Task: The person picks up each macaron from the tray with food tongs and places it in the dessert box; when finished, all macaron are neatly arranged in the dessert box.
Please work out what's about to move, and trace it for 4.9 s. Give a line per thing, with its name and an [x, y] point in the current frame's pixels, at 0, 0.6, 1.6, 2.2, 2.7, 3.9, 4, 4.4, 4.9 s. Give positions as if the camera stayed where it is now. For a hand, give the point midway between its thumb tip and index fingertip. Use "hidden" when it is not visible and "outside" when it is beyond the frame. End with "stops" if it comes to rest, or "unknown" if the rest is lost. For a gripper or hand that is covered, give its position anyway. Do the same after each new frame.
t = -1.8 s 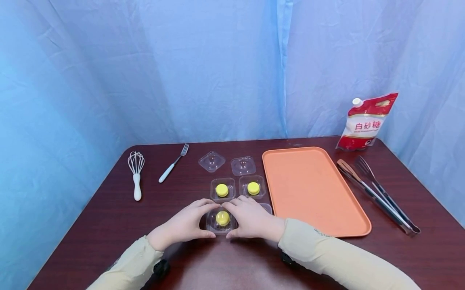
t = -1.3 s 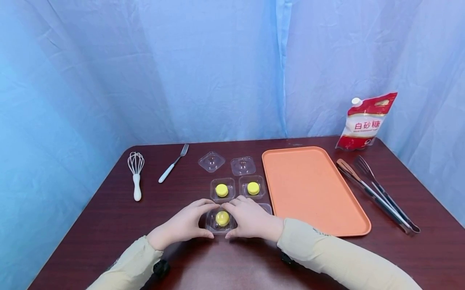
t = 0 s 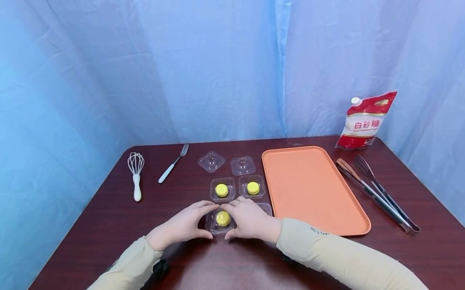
clear plastic dome lid: [211, 161] [211, 161] [211, 161] [211, 161] [211, 161] [207, 161] [206, 161] [206, 160] [201, 163]
left hand: [221, 220] [217, 209] [209, 186] [210, 172] [213, 169] [215, 172] [215, 171] [213, 169] [208, 167]

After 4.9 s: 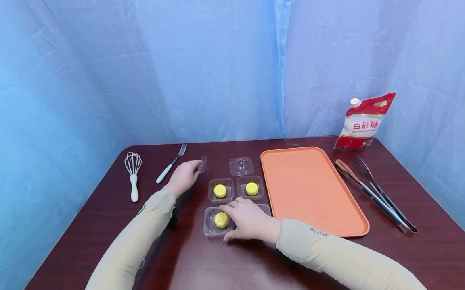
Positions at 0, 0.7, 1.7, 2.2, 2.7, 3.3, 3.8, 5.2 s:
clear plastic dome lid: [200, 164] [192, 165] [205, 170] [214, 172] [222, 177] [223, 181] [222, 184] [221, 188]
left hand: [206, 167] [195, 162] [201, 166] [209, 168] [216, 172] [218, 175] [219, 184] [220, 188]
right hand: [226, 222] [227, 221] [231, 192] [233, 180] [233, 180] [233, 183] [233, 186] [229, 188]

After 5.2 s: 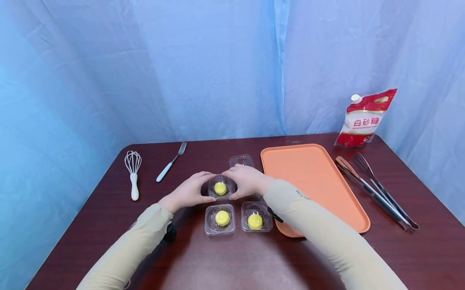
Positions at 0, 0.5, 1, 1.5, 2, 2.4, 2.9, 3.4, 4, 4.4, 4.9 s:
right hand: [229, 186] [229, 187] [229, 187] [228, 187] [228, 188] [229, 188] [229, 187] [240, 170] [253, 165] [255, 164] [252, 168]

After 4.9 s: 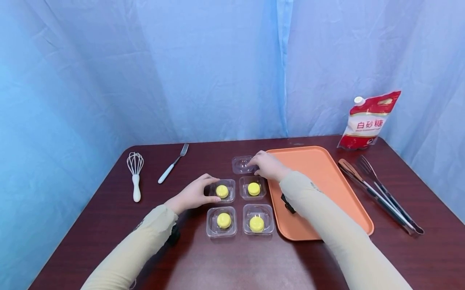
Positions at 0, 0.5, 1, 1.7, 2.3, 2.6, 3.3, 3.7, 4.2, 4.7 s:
clear plastic dome lid: [244, 164] [246, 162] [247, 159] [253, 153] [248, 161] [245, 165] [243, 170] [243, 171] [246, 173] [248, 177]
right hand: [254, 169] [256, 167] [256, 159] [264, 147] [261, 151] [257, 155] [253, 158] [252, 161] [254, 173] [255, 177]

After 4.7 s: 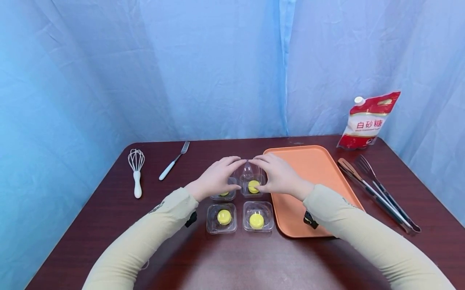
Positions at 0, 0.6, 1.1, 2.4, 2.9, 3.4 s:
clear plastic dome lid: [249, 175] [251, 181] [252, 184] stops
left hand: [247, 174] [249, 178] [251, 182] stops
right hand: [256, 175] [258, 179] [259, 182] stops

